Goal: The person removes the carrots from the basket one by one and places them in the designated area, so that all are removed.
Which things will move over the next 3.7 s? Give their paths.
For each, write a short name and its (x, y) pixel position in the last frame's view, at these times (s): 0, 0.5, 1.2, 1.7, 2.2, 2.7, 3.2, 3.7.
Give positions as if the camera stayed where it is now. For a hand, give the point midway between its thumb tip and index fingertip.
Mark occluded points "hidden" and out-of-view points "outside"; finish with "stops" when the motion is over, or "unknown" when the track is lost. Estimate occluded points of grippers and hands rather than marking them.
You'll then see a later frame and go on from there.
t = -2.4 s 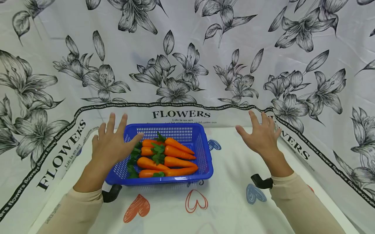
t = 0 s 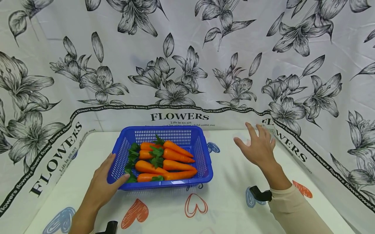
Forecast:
right hand: (238, 130) (236, 132) (226, 120) (213, 109) (195, 106) (183, 109) (174, 116) (169, 124)

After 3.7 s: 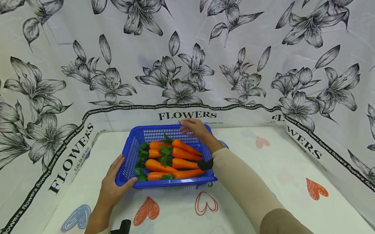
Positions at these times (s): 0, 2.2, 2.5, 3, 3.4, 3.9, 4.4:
orange toy carrot with green leaves: (185, 147) hidden (183, 143) (180, 137) (183, 122) (196, 114) (217, 112)

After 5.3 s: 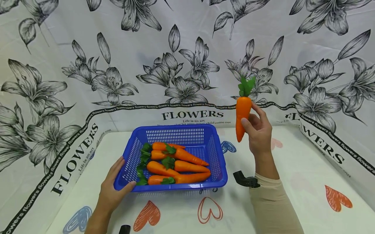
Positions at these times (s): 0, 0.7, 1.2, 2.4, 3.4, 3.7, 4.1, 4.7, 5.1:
orange toy carrot with green leaves: (242, 117) (239, 123) (234, 129) (233, 139) (233, 145) stops
right hand: (244, 111) (240, 116) (234, 122) (231, 134) (229, 139) (229, 139) (231, 136) (239, 122) (243, 116)

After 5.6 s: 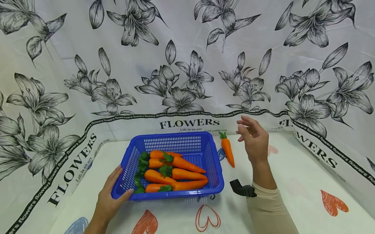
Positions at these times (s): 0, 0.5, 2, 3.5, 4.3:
right hand: (238, 121) (227, 121) (187, 116) (173, 141) (172, 156)

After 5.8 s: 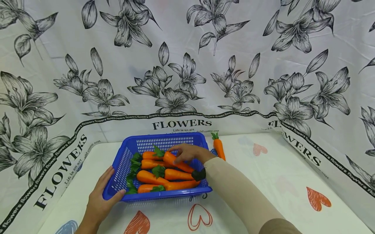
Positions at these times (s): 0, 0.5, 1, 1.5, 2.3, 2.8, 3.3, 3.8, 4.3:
orange toy carrot with green leaves: (178, 163) (177, 158) (178, 147) (180, 138) (202, 132) (215, 132) (228, 134) (236, 133) (243, 132)
right hand: (165, 159) (164, 153) (167, 139) (174, 130) (198, 121) (212, 121) (227, 123) (237, 123) (244, 122)

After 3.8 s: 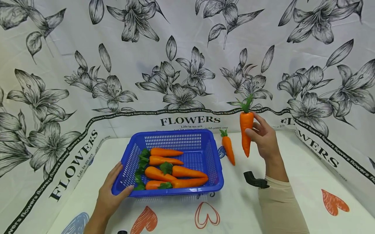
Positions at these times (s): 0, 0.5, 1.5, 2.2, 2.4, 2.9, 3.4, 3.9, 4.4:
orange toy carrot with green leaves: (246, 132) (253, 131) (247, 136) (243, 143) (242, 145) (241, 148) stops
right hand: (247, 121) (255, 121) (246, 126) (240, 135) (240, 137) (238, 141) stops

